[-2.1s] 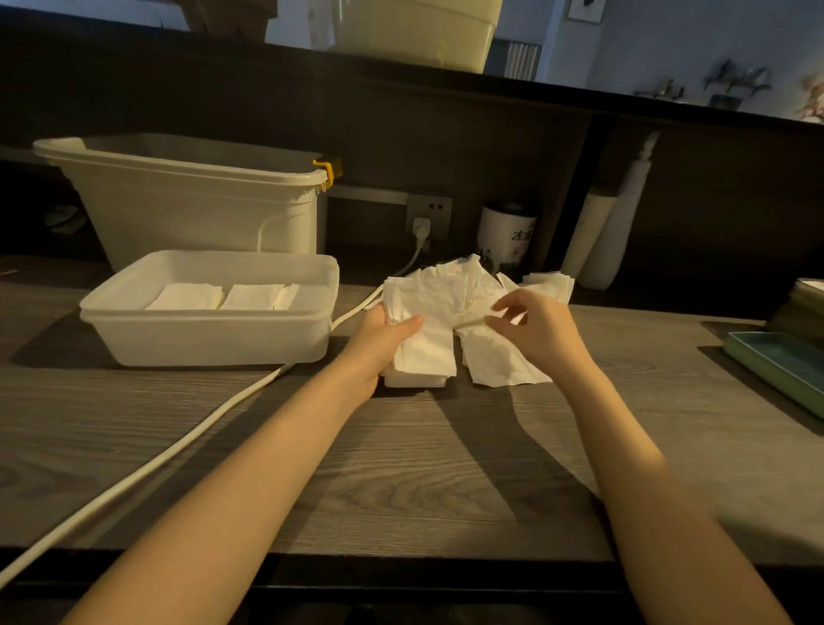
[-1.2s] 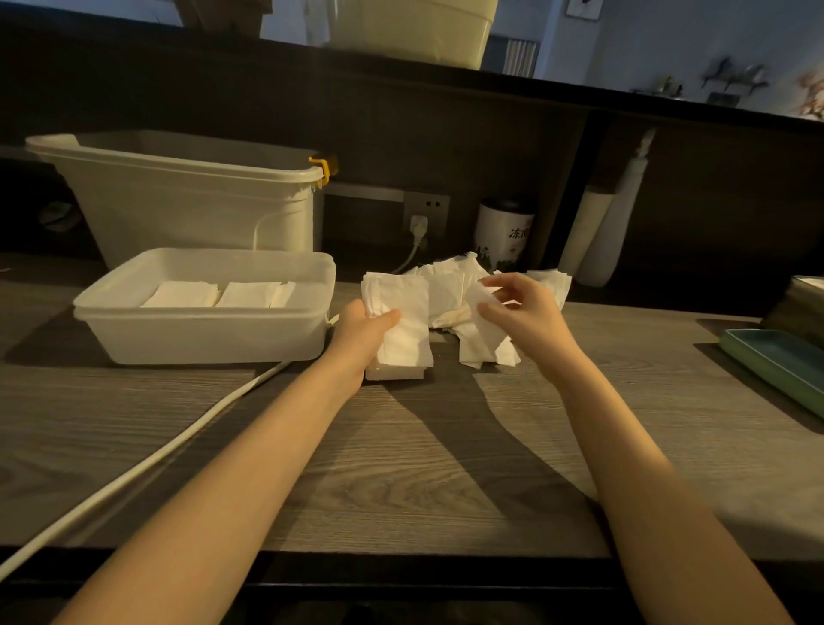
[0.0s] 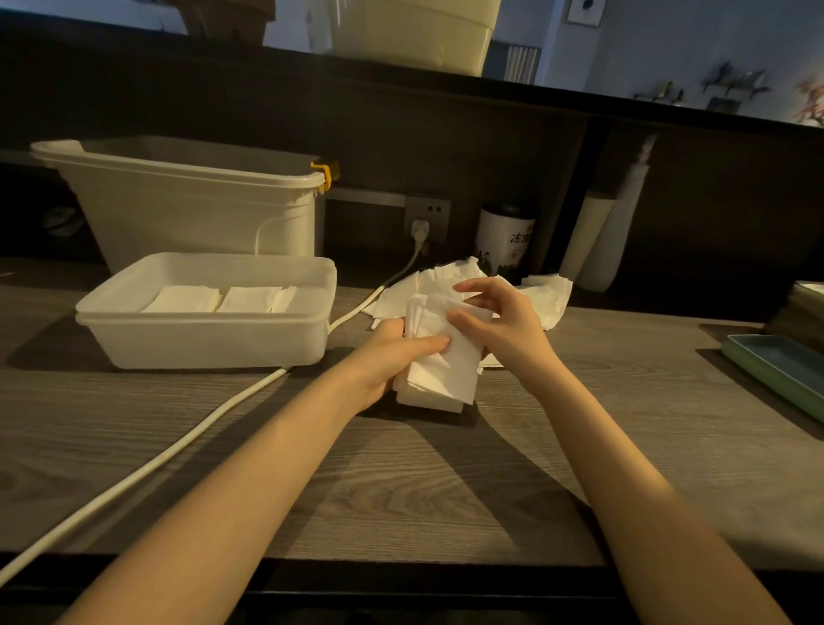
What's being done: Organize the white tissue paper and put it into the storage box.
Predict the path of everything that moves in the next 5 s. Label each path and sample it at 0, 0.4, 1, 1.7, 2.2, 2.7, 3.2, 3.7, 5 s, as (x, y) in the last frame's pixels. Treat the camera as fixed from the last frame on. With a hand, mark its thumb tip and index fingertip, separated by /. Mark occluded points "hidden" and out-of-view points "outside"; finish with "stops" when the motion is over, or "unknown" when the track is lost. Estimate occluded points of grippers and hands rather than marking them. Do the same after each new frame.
stack of white tissues: (435, 358) (438, 360) (413, 332) (412, 332) (402, 330) (424, 347) (432, 352) (407, 325) (405, 329)
white tissue sheet: hidden hidden (488, 347) (487, 344) (484, 306) (453, 336) (450, 338) hidden hidden
white tissue sheet: hidden hidden hidden hidden hidden hidden hidden (484, 345) (498, 315)
left hand: (453, 340)/(446, 325) (460, 368)/(453, 325) (411, 308)/(402, 303) (407, 309)/(395, 305) (395, 307)/(384, 304) (412, 303)/(422, 303) (451, 346)/(441, 319) (405, 313)/(389, 305) (403, 316)/(387, 307)
right hand: (447, 306)/(455, 283) (448, 306)/(457, 289) (477, 328)/(486, 318) (482, 325)/(477, 319) (510, 272)/(495, 279) (466, 292)/(452, 298) (463, 296)/(454, 302) (476, 346)/(482, 329) (517, 273)/(510, 269)

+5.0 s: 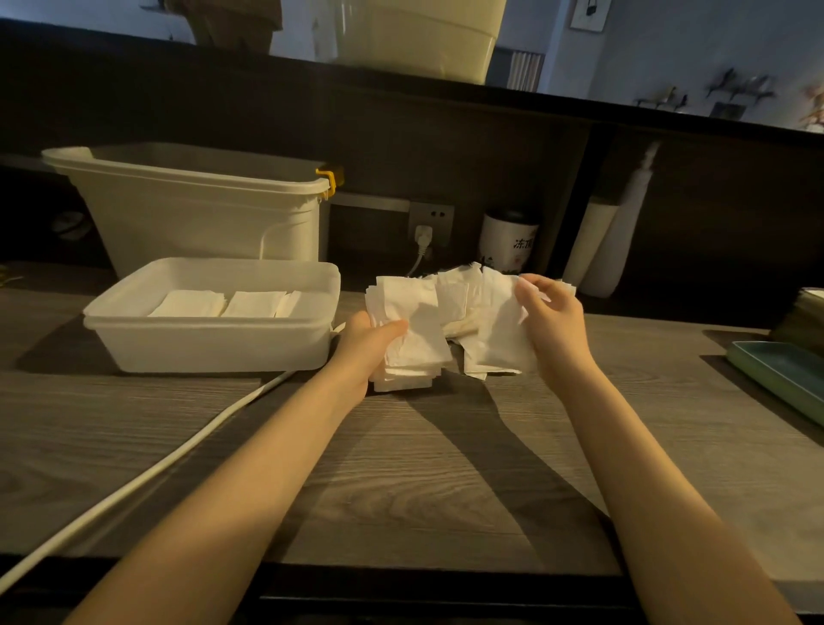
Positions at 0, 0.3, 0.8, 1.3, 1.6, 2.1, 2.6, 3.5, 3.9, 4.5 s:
stack of white tissues: (408, 334) (421, 343) (438, 354) (412, 331) (410, 331) (404, 332) (420, 351) (419, 347) (419, 346) (415, 336)
white tissue sheet: (501, 321) (467, 326) (452, 342) hidden hidden hidden hidden hidden hidden hidden
white tissue sheet: hidden hidden hidden (481, 356) (485, 358) (480, 329) (462, 329) (450, 332) (434, 343) hidden
left hand: (406, 321)/(390, 313) (416, 322)/(411, 314) (452, 346)/(434, 323) (406, 320)/(389, 314) (405, 321)/(388, 313) (400, 321)/(382, 312) (418, 328)/(411, 321) (424, 325)/(404, 311) (419, 313)/(397, 316) (409, 311)/(389, 315)
right hand: (520, 279)/(512, 275) (471, 287)/(470, 278) (461, 296)/(453, 303) (482, 359)/(479, 345) (494, 370)/(472, 348) (484, 308)/(485, 306) (462, 322)/(448, 313) (461, 322)/(451, 318) (442, 328)/(438, 317) (425, 326)/(439, 303)

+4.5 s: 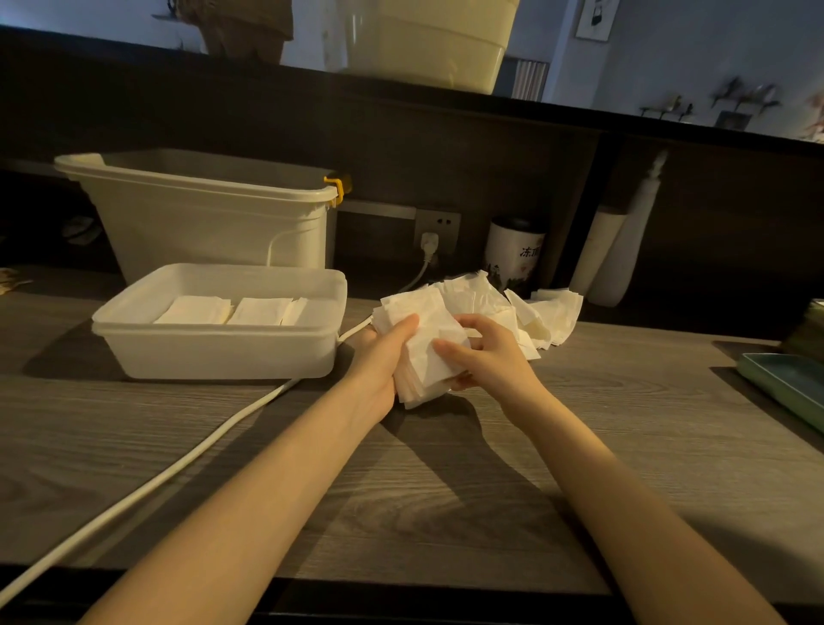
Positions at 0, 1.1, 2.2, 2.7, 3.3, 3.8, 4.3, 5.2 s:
stack of white tissues: (422, 345) (454, 355) (451, 355) (455, 370) (444, 317) (310, 262) (302, 292) (317, 309)
left hand: (416, 320)/(395, 323) (455, 362)/(459, 312) (444, 371)/(439, 306) (475, 364)/(458, 337) (438, 294)/(427, 286) (305, 237)/(299, 241) (291, 296)/(295, 295) (306, 325)/(331, 299)
right hand: (432, 335)/(447, 312) (448, 374)/(452, 311) (453, 377)/(462, 316) (467, 315)/(455, 297) (453, 269)/(468, 251) (314, 268)/(332, 222) (318, 291)/(328, 253) (336, 295)/(341, 276)

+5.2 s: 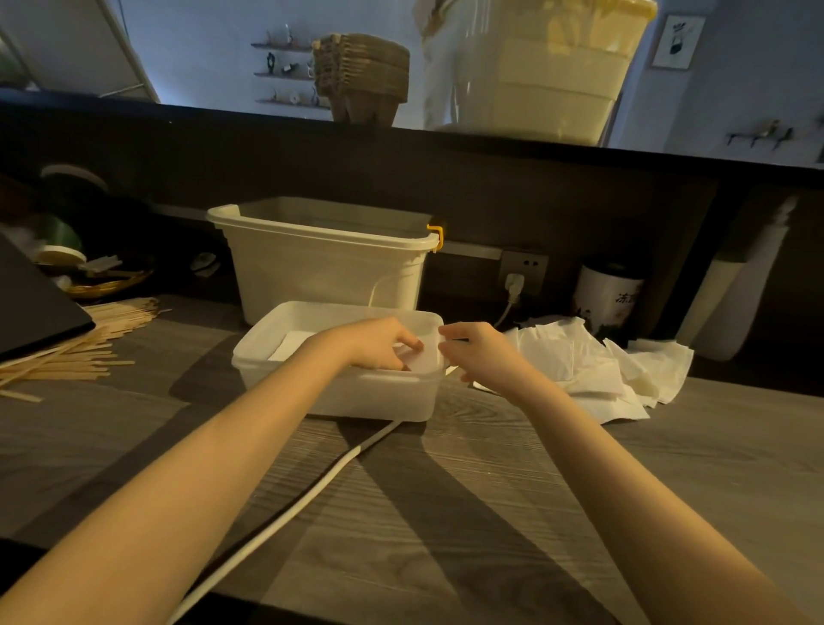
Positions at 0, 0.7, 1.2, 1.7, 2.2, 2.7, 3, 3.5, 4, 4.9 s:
stack of white tissues: hidden hidden hidden hidden (523, 362) (537, 393) (523, 401) (527, 398) (522, 407) (508, 390)
left hand: (405, 367)/(427, 341) (514, 282)/(517, 298) (495, 334)/(511, 349) (480, 340)/(495, 351) (495, 339)/(507, 347) (534, 375)/(531, 369) (511, 374)/(512, 373) (514, 363)/(515, 363) (507, 365)/(526, 372) (506, 371)/(505, 366)
right hand: (437, 340)/(438, 320) (539, 327)/(527, 317) (526, 365)/(519, 344) (496, 358)/(483, 347) (541, 367)/(527, 359) (552, 361)/(548, 342) (546, 364)/(551, 348) (532, 374)/(549, 351) (542, 370)/(545, 356) (592, 359)/(593, 342)

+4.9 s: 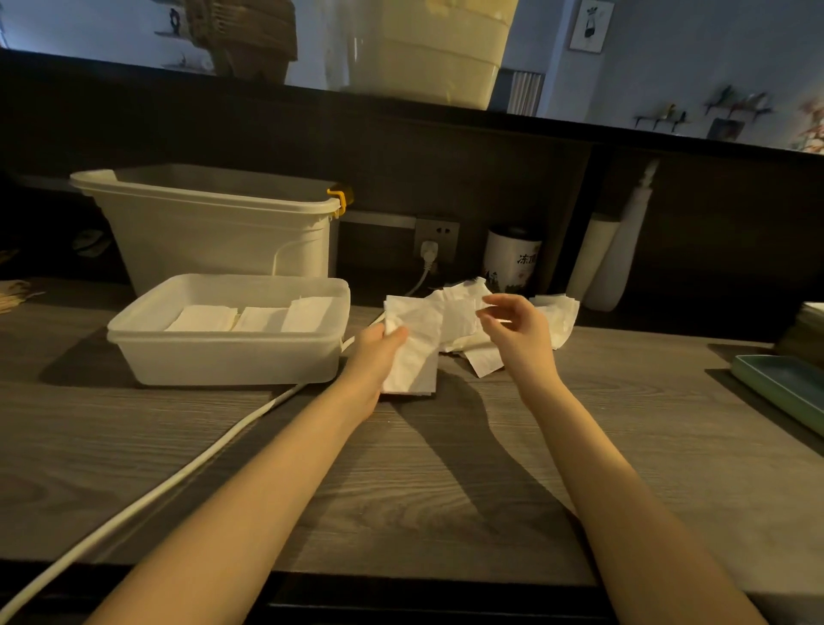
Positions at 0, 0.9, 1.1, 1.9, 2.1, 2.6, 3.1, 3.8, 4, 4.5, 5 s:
stack of white tissues: (411, 345) (401, 341) (400, 342) (398, 342) (398, 342) (400, 346) (432, 366) (404, 339) (404, 340) (414, 347) (446, 364)
white tissue sheet: (463, 322) (466, 326) (467, 335) (479, 396) (472, 397) (474, 366) (441, 360) hidden hidden hidden hidden
white tissue sheet: hidden hidden hidden hidden hidden (498, 400) (498, 400) (475, 396) (492, 397) (486, 367) (451, 364)
left hand: (406, 327)/(408, 324) (387, 317)/(388, 318) (386, 318)/(388, 319) (386, 319)/(387, 320) (386, 317)/(384, 318) (387, 319)/(385, 324) (426, 327)/(438, 331) (401, 322)/(393, 316) (395, 324)/(386, 319) (408, 329)/(402, 318) (440, 319)/(446, 329)
right hand: (483, 311)/(485, 295) (489, 291)/(481, 290) (495, 295)/(485, 298) (451, 372)/(445, 364) (446, 389)/(440, 376) (463, 321)/(463, 304) (446, 323)/(457, 305) (454, 385)/(450, 358) (453, 388)/(466, 383) (469, 324)/(473, 299) (449, 319)/(464, 307)

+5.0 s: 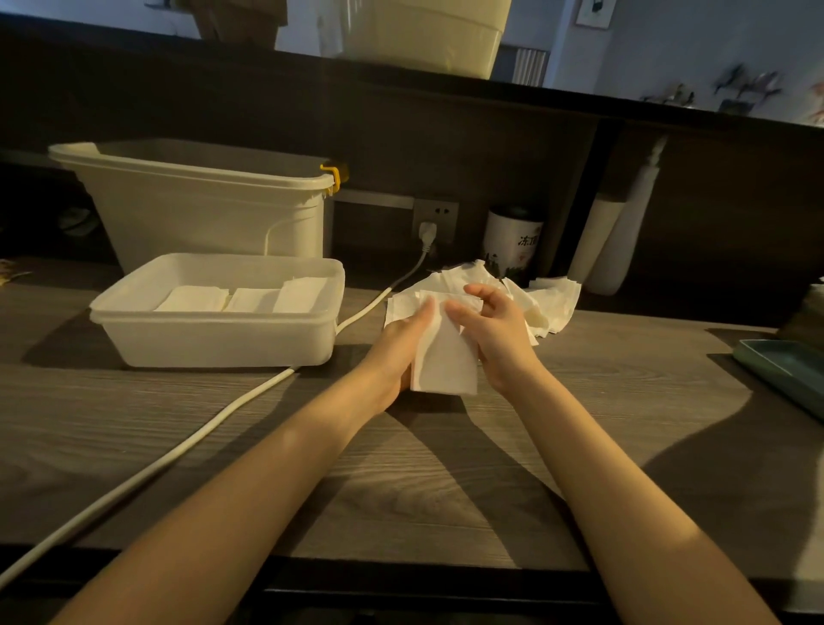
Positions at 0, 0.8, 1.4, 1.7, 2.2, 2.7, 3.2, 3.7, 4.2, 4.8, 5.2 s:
stack of white tissues: (443, 347) (418, 323) (406, 322) (398, 323) (439, 374) (447, 368) (425, 339) (427, 349) (417, 336) stops
white tissue sheet: hidden (488, 317) (485, 311) (476, 319) (455, 363) (460, 353) (431, 335) (436, 344) hidden hidden hidden
white tissue sheet: hidden hidden hidden hidden hidden hidden hidden hidden (487, 325) (489, 323) (482, 301)
left hand: (437, 300)/(443, 311) (416, 319)/(409, 299) (405, 317)/(395, 300) (393, 311)/(383, 301) (440, 324)/(450, 335) (458, 354)/(460, 338) (420, 318)/(409, 313) (431, 327)/(411, 322) (412, 311)/(406, 318) (415, 321)/(409, 315) (412, 321)/(402, 309)
right hand: (446, 300)/(462, 288) (500, 328)/(507, 306) (508, 292)/(510, 293) (498, 269)/(488, 283) (449, 299)/(440, 306) (450, 293)/(443, 291) (428, 327)/(437, 309) (449, 299)/(452, 302) (494, 322)/(493, 306) (500, 298)/(504, 298) (503, 258)/(494, 264)

